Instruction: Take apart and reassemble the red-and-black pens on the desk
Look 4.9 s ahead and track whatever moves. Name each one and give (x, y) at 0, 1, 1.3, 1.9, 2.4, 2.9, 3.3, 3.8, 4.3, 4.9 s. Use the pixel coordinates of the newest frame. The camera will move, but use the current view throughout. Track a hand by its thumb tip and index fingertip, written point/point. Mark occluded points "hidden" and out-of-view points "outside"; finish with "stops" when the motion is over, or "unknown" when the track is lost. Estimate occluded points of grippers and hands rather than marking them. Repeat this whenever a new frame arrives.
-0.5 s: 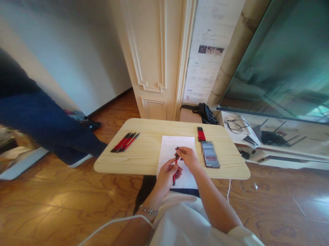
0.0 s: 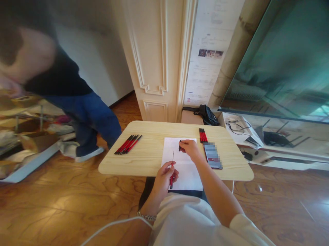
red pen barrel: (171, 178) (172, 178) (169, 177) (169, 176) (175, 178) (173, 178) (174, 177) (177, 176) (178, 179) (176, 175)
black pen grip tip: (180, 146) (171, 154) stops
thin ink refill: (173, 158) (174, 157) (175, 156) (176, 155) (178, 154) (180, 155) stops
small white pen clicker piece: hidden hidden hidden hidden hidden hidden hidden hidden (179, 163) (182, 154)
left hand: (175, 167)/(175, 163) (176, 166)/(176, 163) (173, 165)/(173, 162) (172, 165)/(173, 162) (178, 166)/(179, 164) (176, 165)/(177, 163) (177, 165)/(178, 169) (182, 164)/(182, 169) (183, 166)/(182, 171) (179, 164)/(179, 169)
right hand: (178, 144)/(178, 145) (176, 149)/(175, 154) (177, 151)/(178, 155) (176, 151)/(178, 154) (178, 151)/(178, 154) (179, 152)/(180, 154) (177, 154)/(175, 158) (178, 162)/(176, 164) (180, 161)/(178, 162) (182, 153)/(183, 153)

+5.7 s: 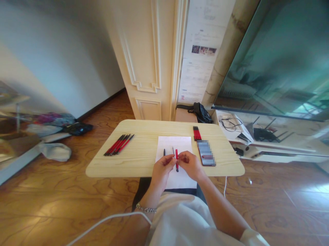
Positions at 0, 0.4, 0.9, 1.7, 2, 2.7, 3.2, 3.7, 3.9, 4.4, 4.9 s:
red pen barrel: (177, 161) (184, 154) (184, 153) (185, 153) (185, 153) (185, 155) (179, 160) (169, 164) (168, 164) (168, 163) (173, 164)
left hand: (176, 160)/(175, 157) (170, 162)/(168, 160) (166, 166)/(165, 163) (171, 167)/(170, 164) (176, 170)/(175, 170) (175, 170)/(175, 170) (175, 166)/(176, 162) (172, 165)/(175, 164) (171, 165)/(174, 164) (170, 165)/(173, 164) (174, 166)/(177, 164)
right hand: (179, 160)/(179, 157) (184, 152)/(184, 151) (185, 152)/(185, 153) (193, 163)/(190, 165) (190, 154)/(189, 155) (182, 147)/(186, 147) (182, 151)/(180, 153) (181, 151)/(178, 151) (181, 151)/(179, 151) (181, 152)/(179, 153) (178, 157)/(176, 155)

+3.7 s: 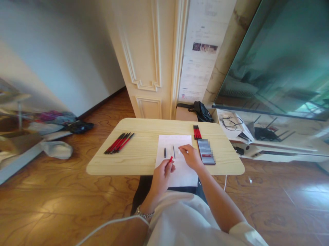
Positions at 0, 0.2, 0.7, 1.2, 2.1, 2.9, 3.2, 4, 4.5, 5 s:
thin ink refill: (174, 152) (174, 152) (174, 152) (174, 152) (174, 153) (181, 145) (177, 150) (174, 156) (168, 153) (175, 154)
small metal pen spring: (170, 152) (170, 152) (170, 152) hidden hidden hidden hidden hidden (171, 151) (179, 145)
right hand: (181, 150)/(178, 150) (181, 150)/(179, 150) (181, 151)/(179, 152) (177, 156)/(175, 154) (173, 149)/(176, 150) (182, 141)/(180, 140) (180, 144)/(179, 144) (174, 157)/(172, 157) (172, 151)/(173, 152) (181, 144)/(180, 143)

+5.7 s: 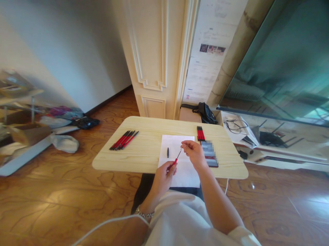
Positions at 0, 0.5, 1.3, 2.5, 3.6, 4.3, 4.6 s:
red pen barrel: (173, 164) (173, 164) (166, 162) (171, 163) (173, 166) (175, 167) (173, 172)
black pen grip tip: (168, 152) (168, 152) (168, 151) (178, 148) (180, 155) (179, 157) (178, 157)
thin ink refill: (179, 154) (179, 154) (170, 151) (175, 155) hidden hidden hidden
left hand: (176, 166)/(178, 165) (176, 166)/(178, 165) (168, 163)/(171, 162) (173, 165)/(175, 164) (177, 167)/(175, 168) (179, 169)/(178, 169) (178, 168)/(178, 168)
right hand: (183, 145)/(182, 143) (183, 146)/(181, 144) (166, 150)/(170, 151) (180, 144)/(180, 143) (179, 154)/(180, 157) (180, 152)/(179, 154) (181, 152)/(177, 152)

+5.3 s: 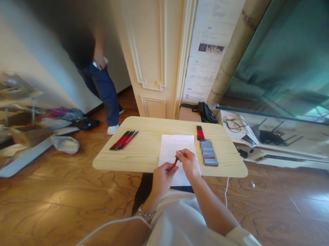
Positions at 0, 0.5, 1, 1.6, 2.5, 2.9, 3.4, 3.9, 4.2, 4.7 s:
red pen barrel: (173, 167) (174, 163) (180, 156) (197, 151) (200, 147) (196, 145) (191, 146) (187, 148) (188, 148) (193, 144)
black pen grip tip: (177, 158) (174, 151) (166, 162) (189, 162) (191, 156) (184, 148) (180, 148) (177, 148) (179, 148) (182, 149)
left hand: (178, 168)/(177, 168) (176, 161)/(176, 159) (178, 162)/(177, 157) (173, 163)/(170, 158) (170, 156)/(171, 153) (172, 157)/(174, 153) stops
right hand: (178, 152)/(178, 157) (182, 152)/(179, 150) (190, 151)/(186, 152) (203, 141)/(199, 146) (205, 136)/(200, 140) (200, 139)/(192, 143) unknown

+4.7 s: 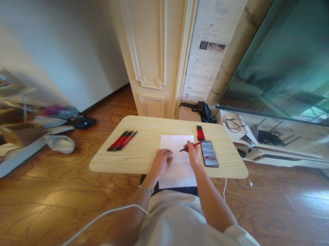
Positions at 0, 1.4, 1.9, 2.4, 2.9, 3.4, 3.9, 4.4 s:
red pen barrel: (194, 145) (202, 145) (184, 161) (190, 149) (208, 135) (206, 135) stops
black pen grip tip: (183, 150) (190, 153) (173, 151) (183, 137) (205, 128) (204, 128) stops
left hand: (172, 157)/(174, 154) (188, 170)/(190, 166) (179, 156)/(180, 156) (186, 147)/(184, 145) (174, 152)/(172, 150) (173, 154)/(171, 152) (170, 154)/(168, 151) (132, 147)/(132, 147)
right hand: (187, 142)/(185, 147) (209, 141)/(206, 139) (188, 164)/(186, 161) (192, 150)/(189, 148) (207, 130)/(210, 129) unknown

